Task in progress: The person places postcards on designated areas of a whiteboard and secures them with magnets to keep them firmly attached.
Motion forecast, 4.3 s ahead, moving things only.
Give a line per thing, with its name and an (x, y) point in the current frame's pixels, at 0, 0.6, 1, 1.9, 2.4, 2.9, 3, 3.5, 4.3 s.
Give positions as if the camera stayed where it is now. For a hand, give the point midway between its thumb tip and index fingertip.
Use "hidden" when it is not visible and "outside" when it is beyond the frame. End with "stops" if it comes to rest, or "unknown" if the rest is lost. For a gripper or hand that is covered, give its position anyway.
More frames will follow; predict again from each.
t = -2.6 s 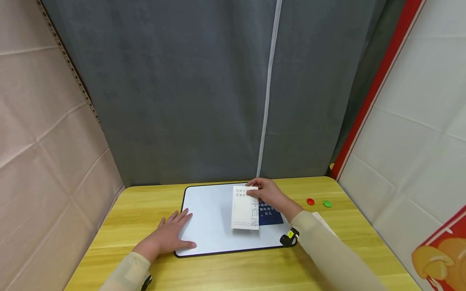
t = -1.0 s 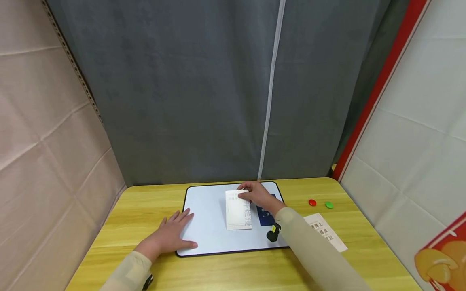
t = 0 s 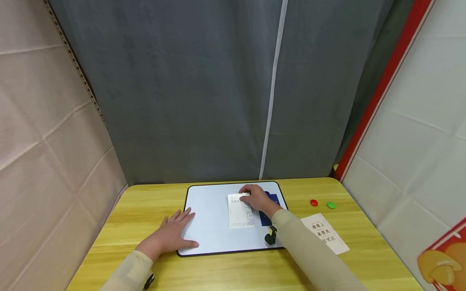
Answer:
right hand: (239, 198) (238, 200) (239, 201) (238, 200) (247, 196) (272, 193) (279, 191) (305, 192) (320, 196)

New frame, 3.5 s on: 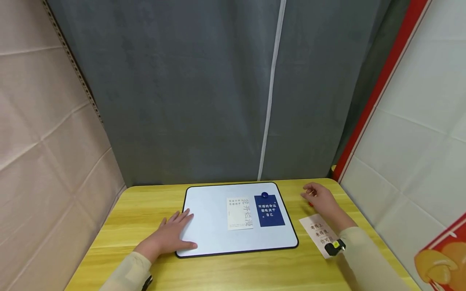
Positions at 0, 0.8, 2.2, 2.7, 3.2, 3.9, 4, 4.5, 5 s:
red round magnet: (311, 204) (311, 204) (312, 203) (312, 203) (313, 203) (312, 203) (312, 202) (304, 199) (292, 198)
right hand: (303, 193) (318, 196) (313, 206) (313, 206) (312, 208) (312, 207) (311, 207) (305, 203) (291, 201)

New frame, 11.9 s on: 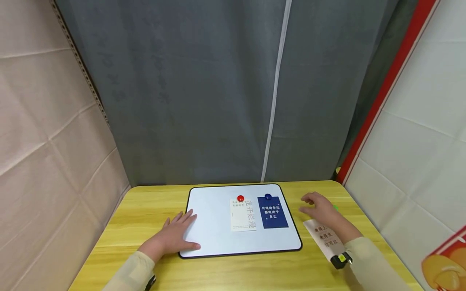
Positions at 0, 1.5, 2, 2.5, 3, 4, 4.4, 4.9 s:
right hand: (302, 206) (323, 215) (320, 223) stops

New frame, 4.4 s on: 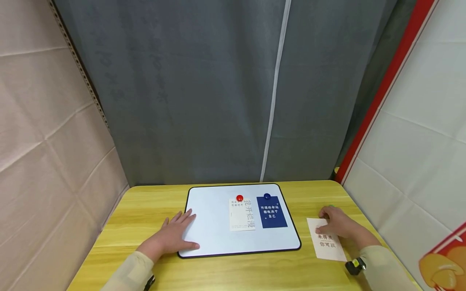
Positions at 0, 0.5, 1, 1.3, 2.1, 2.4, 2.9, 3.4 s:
pale pink postcard with red text: (326, 238) (326, 238) (327, 238) (326, 237) (323, 229) (321, 225) (316, 220) hidden
right hand: (320, 227) (320, 225) (319, 223) (319, 222) (317, 213) (316, 208) (315, 203) unknown

